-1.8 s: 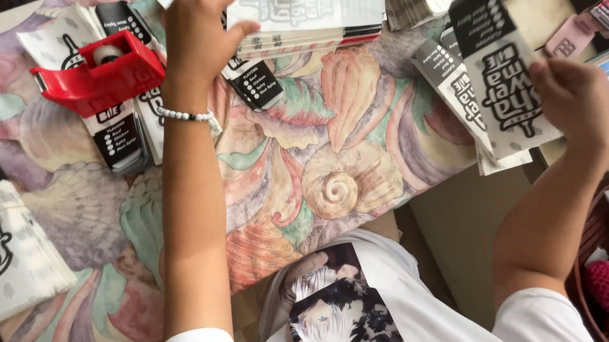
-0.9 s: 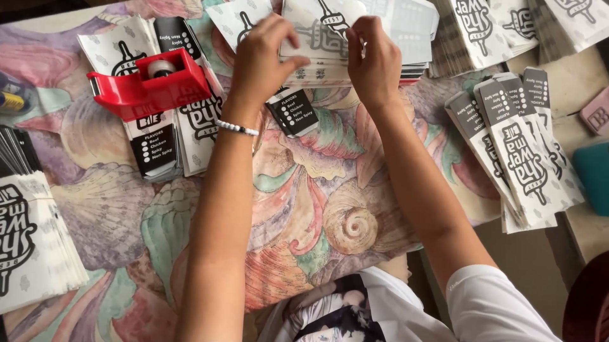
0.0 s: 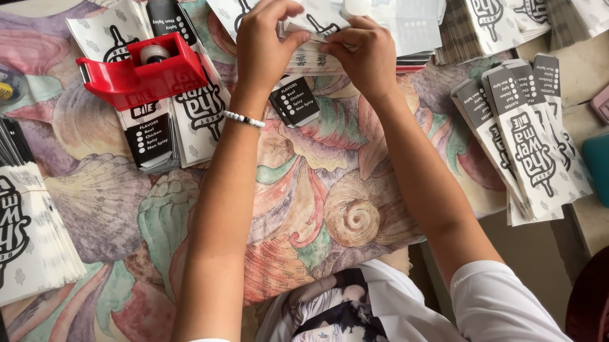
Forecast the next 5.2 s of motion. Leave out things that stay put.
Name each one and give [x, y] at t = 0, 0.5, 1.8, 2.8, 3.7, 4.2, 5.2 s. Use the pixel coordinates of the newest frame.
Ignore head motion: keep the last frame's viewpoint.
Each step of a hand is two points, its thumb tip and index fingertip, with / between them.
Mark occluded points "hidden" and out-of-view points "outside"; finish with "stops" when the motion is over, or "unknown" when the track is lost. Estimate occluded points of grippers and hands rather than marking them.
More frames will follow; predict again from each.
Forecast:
printed shawarma wrapper sheet: [328, 19] [331, 20] [338, 23] [332, 17] outside [362, 53] [348, 161]
small white bottle: [357, 6] hidden hidden hidden hidden [355, 8] [353, 59]
left hand: [309, 35]/[300, 10] [303, 23]/[293, 23] [300, 23]/[294, 19] [295, 33]/[283, 12] outside unknown
right hand: [320, 45]/[326, 41] [322, 39]/[333, 38] [323, 38]/[331, 36] [325, 35]/[330, 38] outside [348, 23]/[367, 10] [403, 151]/[413, 142]

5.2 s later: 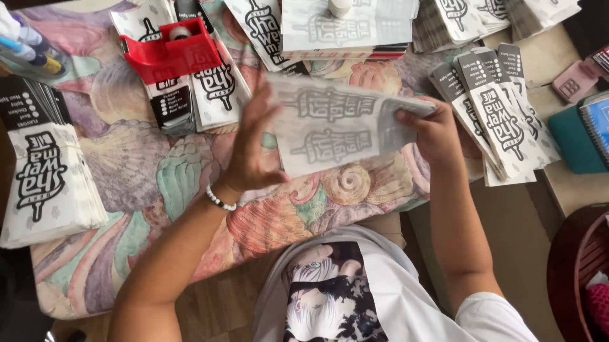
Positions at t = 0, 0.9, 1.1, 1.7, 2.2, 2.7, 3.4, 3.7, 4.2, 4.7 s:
printed shawarma wrapper sheet: [343, 125] [340, 138] [346, 134] [341, 132] [343, 135] [343, 135] [343, 165] [334, 182] [330, 182] [329, 183]
left hand: [295, 186]/[284, 108] [289, 149]/[296, 134] [297, 161]/[307, 143] [295, 143]/[298, 131] [295, 140]/[298, 135] [298, 139]/[301, 137] [254, 162]/[288, 154] [278, 127]/[278, 123] [283, 138]/[284, 132] [280, 138]/[281, 135]
right hand: [389, 115]/[398, 107] [391, 126]/[404, 108] [391, 128]/[404, 108] [388, 135]/[406, 104] [381, 142]/[390, 127] [379, 121]/[390, 104] [361, 117]/[363, 116] [325, 133]/[322, 131] [320, 134]/[320, 133] [320, 136]/[320, 135]

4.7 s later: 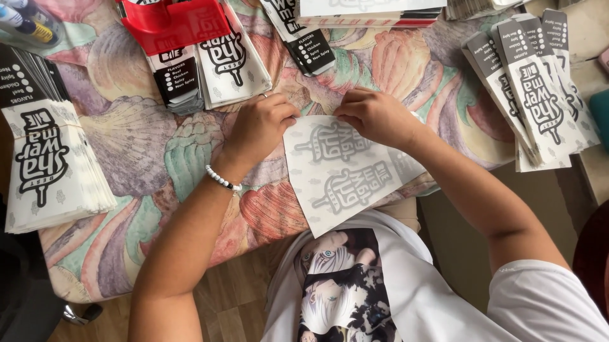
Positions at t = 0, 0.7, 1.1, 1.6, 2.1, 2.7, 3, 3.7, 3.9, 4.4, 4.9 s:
printed shawarma wrapper sheet: [348, 169] [349, 170] [348, 170] [350, 171] [352, 172] [363, 167] stops
left hand: [295, 121]/[296, 117] [291, 121]/[298, 122] [294, 119]/[303, 123] [292, 123]/[296, 127] [308, 137]/[320, 129] [311, 138]/[317, 120] [312, 139]/[319, 120] [313, 137]/[324, 120] [313, 139]/[329, 121] [321, 140]/[341, 125] [316, 142]/[339, 126]
right hand: [340, 118]/[340, 118] [346, 121]/[334, 120] [343, 126]/[329, 126] [339, 125]/[323, 127] [342, 121]/[327, 126] [394, 117]/[384, 114] [407, 116]/[396, 111] [408, 127]/[389, 121] [408, 125]/[384, 122] [405, 128]/[367, 120] [401, 124]/[400, 125]

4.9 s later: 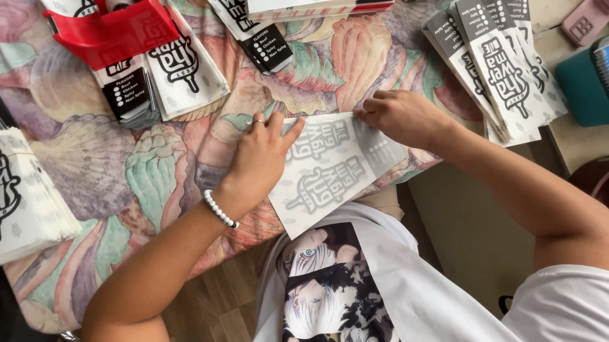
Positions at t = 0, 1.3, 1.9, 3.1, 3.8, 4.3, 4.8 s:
left hand: [279, 144]/[301, 125] [272, 140]/[284, 124] [273, 138]/[278, 125] [262, 141]/[274, 126] [274, 138]/[283, 124] [268, 139]/[280, 124] [265, 140]/[275, 126]
right hand: [365, 116]/[364, 117] [371, 124]/[372, 123] [327, 133]/[329, 129] [374, 120]/[373, 122] [301, 138]/[299, 132] [367, 130]/[362, 127] [330, 130]/[327, 129]

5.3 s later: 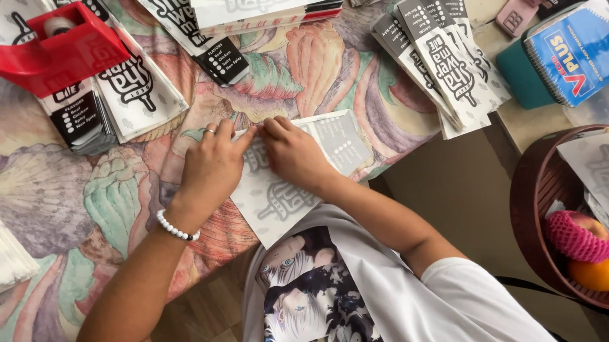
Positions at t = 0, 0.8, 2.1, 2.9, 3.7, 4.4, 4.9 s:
printed shawarma wrapper sheet: [290, 171] [295, 170] [317, 141] [300, 119] [296, 104] [295, 109] [290, 124]
left hand: [236, 149]/[250, 133] [284, 144]/[283, 120] [235, 148]/[236, 114] [233, 131]/[231, 131] [215, 121]/[212, 118] [215, 131]/[216, 125] [218, 132]/[223, 129]
right hand: [267, 140]/[263, 135] [346, 133]/[340, 119] [333, 99]/[340, 101] [289, 160]/[294, 162] [347, 96]/[349, 69] [341, 100]/[345, 78] [296, 167]/[292, 162]

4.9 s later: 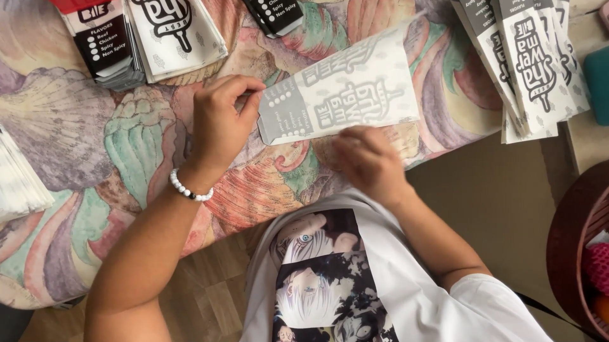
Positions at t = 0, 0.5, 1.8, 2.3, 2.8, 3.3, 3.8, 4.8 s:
printed shawarma wrapper sheet: [341, 97] [345, 105] [347, 106] [349, 107] [349, 106] [347, 106] [347, 107] [340, 108]
left hand: [259, 92]/[266, 90] [278, 136]/[282, 139] [277, 149]/[285, 149] [285, 144]/[289, 147] [282, 145]/[290, 145] [284, 144]/[292, 144] [286, 143]/[291, 142] [291, 143]/[296, 135]
right hand: [335, 147]/[333, 141] [317, 153]/[314, 144] [350, 133]/[346, 134] [366, 135]/[362, 134] [377, 130]/[373, 131] [384, 131]/[381, 129] [389, 130]/[387, 129] [367, 85]/[357, 85]

